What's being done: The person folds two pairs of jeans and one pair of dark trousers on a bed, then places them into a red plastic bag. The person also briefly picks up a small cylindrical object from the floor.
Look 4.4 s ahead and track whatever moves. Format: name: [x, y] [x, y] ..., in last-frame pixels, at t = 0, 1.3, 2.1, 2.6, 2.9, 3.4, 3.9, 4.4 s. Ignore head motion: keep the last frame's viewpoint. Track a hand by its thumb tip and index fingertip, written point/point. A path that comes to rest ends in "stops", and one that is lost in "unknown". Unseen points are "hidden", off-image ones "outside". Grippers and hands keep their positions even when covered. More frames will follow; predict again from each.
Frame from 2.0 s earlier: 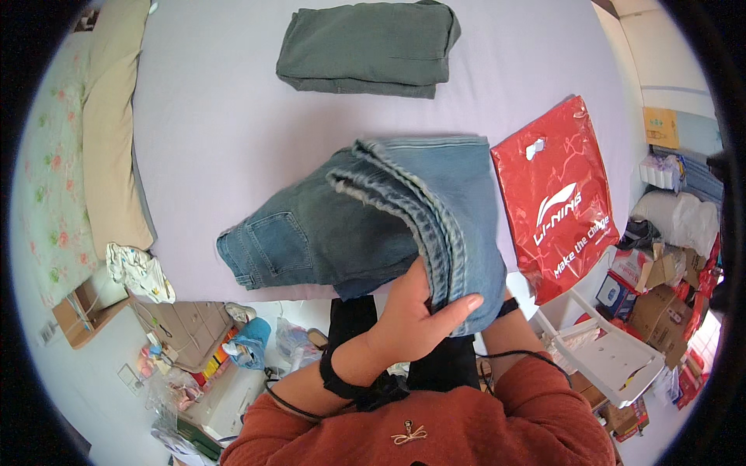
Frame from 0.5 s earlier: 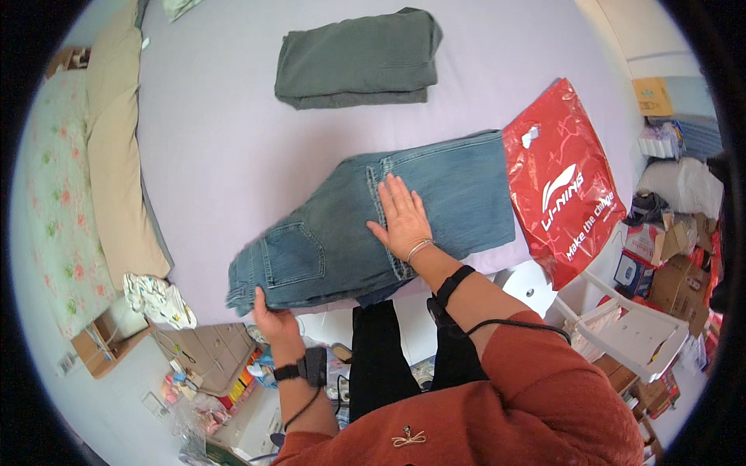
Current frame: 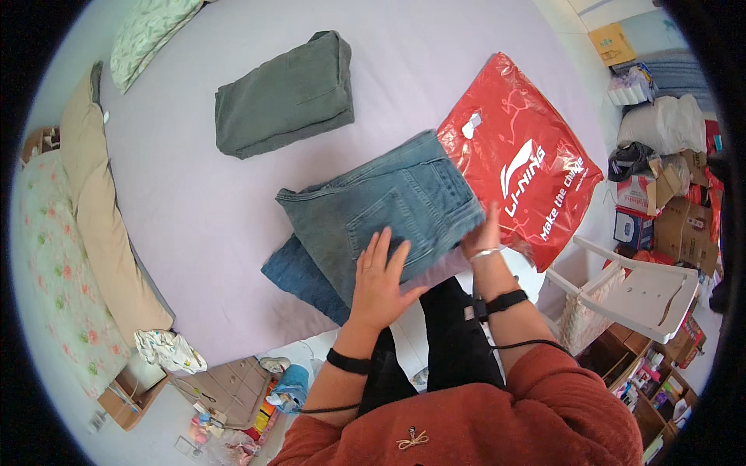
light blue faded jeans: [382, 216] [450, 117] [467, 106] stops
dark grey cargo trousers: [286, 97] [286, 97] [273, 76] [181, 219] [267, 220] [293, 209] [172, 262] [192, 369]
left hand: [410, 278]/[398, 257] [384, 173]/[375, 154] [198, 54]/[205, 60] unknown
right hand: [491, 199]/[457, 195] [548, 132]/[539, 122] [459, 215]/[457, 211] [349, 159]/[337, 163] [399, 173]/[383, 188] [434, 175]/[427, 167] [457, 26]/[409, 11] [316, 445]/[278, 429]

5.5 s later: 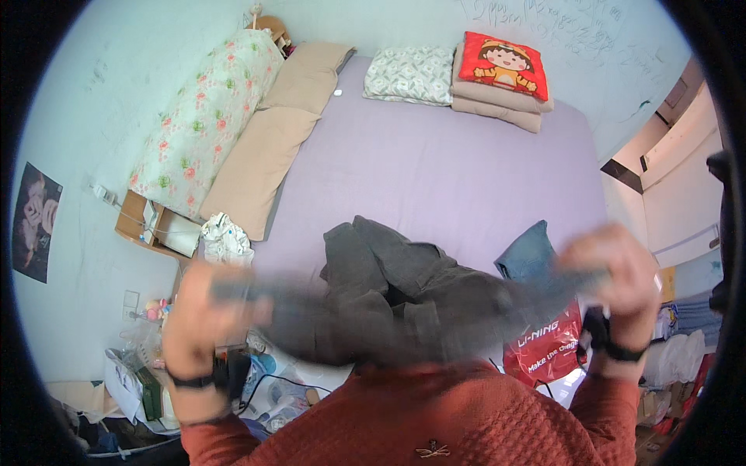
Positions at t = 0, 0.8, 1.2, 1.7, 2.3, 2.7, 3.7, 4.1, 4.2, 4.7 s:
dark grey cargo trousers: [402, 297] [456, 154] [432, 230] [429, 236] [428, 248] [427, 248] [430, 226] stops
left hand: [268, 289]/[255, 288] [337, 209]/[343, 194] [374, 317]/[377, 311] [383, 333]/[381, 328] [426, 326]/[420, 317] [416, 320]/[415, 319] [421, 326]/[420, 321] stops
right hand: [567, 282]/[553, 264] [563, 234]/[556, 206] [478, 319]/[477, 309] [461, 332]/[462, 329] [434, 324]/[433, 321] [429, 323]/[431, 320] [430, 327]/[432, 322] [427, 326]/[430, 323] stops

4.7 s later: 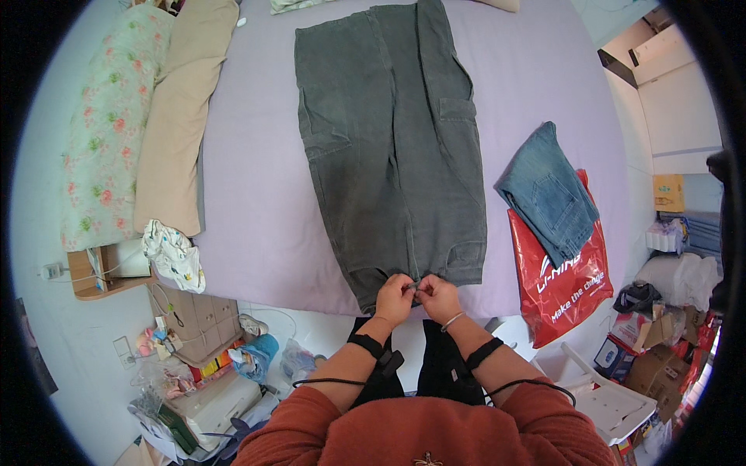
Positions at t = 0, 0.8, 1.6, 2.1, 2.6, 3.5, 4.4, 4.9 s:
dark grey cargo trousers: [394, 151] [394, 164] [394, 186] [397, 184] [395, 154] [368, 114] hidden outside
left hand: [412, 289]/[410, 282] [414, 289]/[411, 284] [360, 284]/[344, 282] [354, 285]/[356, 287] [349, 284]/[349, 277] [374, 262]/[375, 245] unknown
right hand: [418, 292]/[421, 290] [423, 284]/[427, 282] [476, 272]/[488, 268] [485, 256]/[481, 265] [489, 250]/[488, 246] [379, 266]/[367, 238] [451, 224]/[587, 63] unknown

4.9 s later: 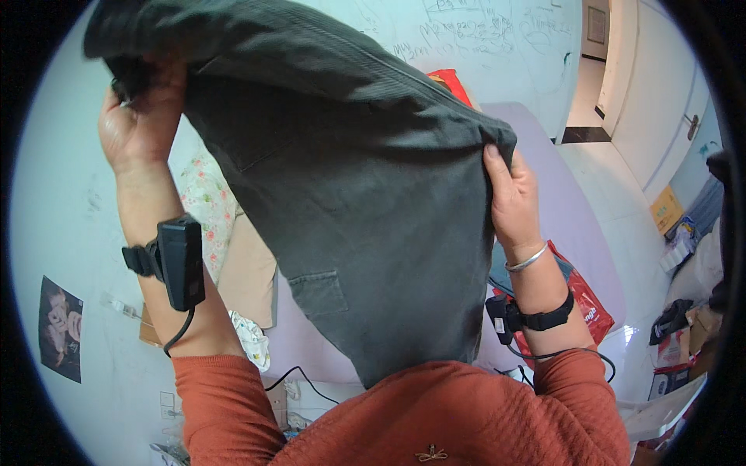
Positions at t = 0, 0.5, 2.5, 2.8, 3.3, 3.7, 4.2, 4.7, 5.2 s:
dark grey cargo trousers: [356, 175] [415, 137] [381, 282] [381, 282] [387, 279] [389, 274] [366, 283] [363, 283] [358, 298]
left hand: [131, 63]/[149, 22] [172, 92]/[200, 61] [284, 340]/[284, 338] [344, 327]/[336, 313] [374, 289]/[361, 277] [388, 272]/[377, 258] [363, 285]/[369, 291] [355, 284]/[352, 282] [342, 309]/[342, 308]
right hand: [488, 149]/[472, 136] [551, 111]/[539, 104] [376, 338]/[376, 331] [468, 281]/[474, 286] [476, 254]/[474, 262] [437, 248]/[438, 248] [405, 292]/[402, 289] [413, 275]/[416, 268] [406, 289]/[414, 286]

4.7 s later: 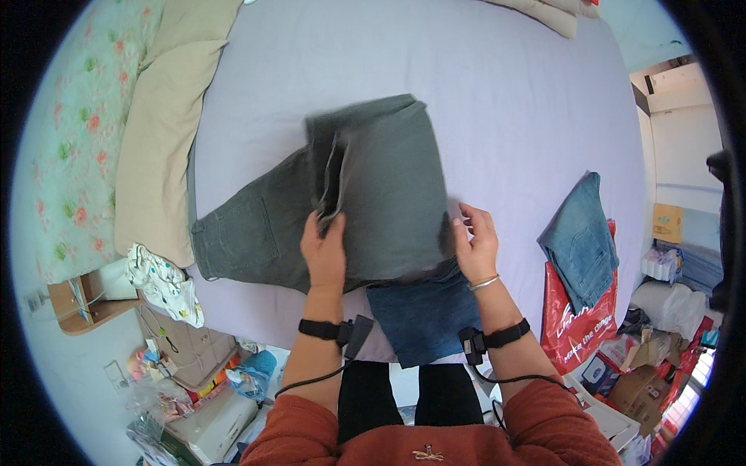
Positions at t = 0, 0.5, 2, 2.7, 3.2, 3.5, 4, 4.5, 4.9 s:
dark grey cargo trousers: [350, 198] [334, 214] [353, 184] [355, 187] [386, 198] [399, 190] [408, 186] [404, 188] [394, 217]
left hand: [342, 218]/[334, 206] [308, 248]/[308, 241] [407, 125]/[405, 126] [323, 154]/[310, 139] [408, 98]/[392, 101] [421, 129]/[407, 123] [411, 108]/[396, 113] [384, 167]/[378, 144] [382, 222]/[379, 211]
right hand: [457, 222]/[463, 207] [428, 228]/[438, 219] [411, 199]/[414, 173] [441, 206]/[452, 195] [439, 222]/[445, 223] [439, 223]/[444, 227] [443, 220]/[443, 225] [444, 216]/[446, 228] [468, 241]/[468, 247]

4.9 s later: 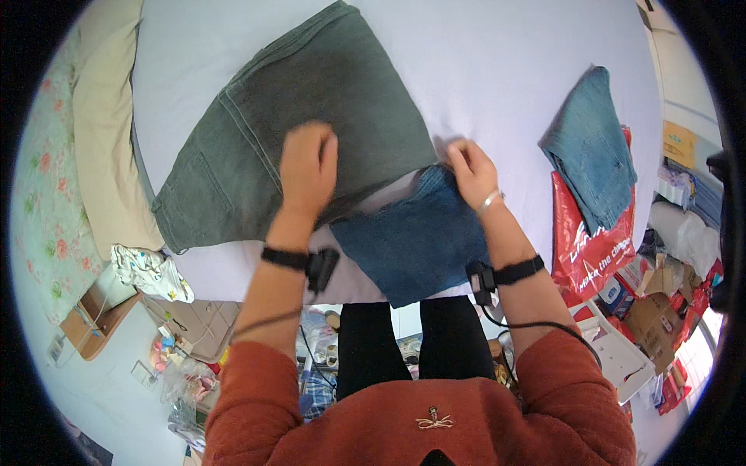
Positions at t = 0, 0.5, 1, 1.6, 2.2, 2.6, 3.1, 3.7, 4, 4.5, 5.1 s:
dark blue jeans: [410, 240] [417, 251] [480, 216] [454, 179] [374, 217] [357, 232] [414, 208] [405, 218] [394, 218] [412, 214] [418, 211]
left hand: [333, 144]/[327, 132] [414, 280]/[395, 262] [362, 267]/[375, 243] [427, 250]/[421, 236] [274, 298]/[264, 273] [232, 312]/[222, 286] [140, 253]/[142, 246] [164, 253]/[159, 250] [242, 224]/[233, 211] [421, 167]/[412, 165] [411, 185]/[413, 176]
right hand: [450, 150]/[452, 157] [445, 289]/[455, 240] [424, 352]/[419, 324] [480, 220]/[500, 196] [421, 230]/[449, 200] [445, 235]/[455, 211] [648, 216]/[648, 211] [607, 218]/[612, 209] [551, 190]/[557, 174] [509, 170]/[514, 158] [493, 186]/[496, 173]

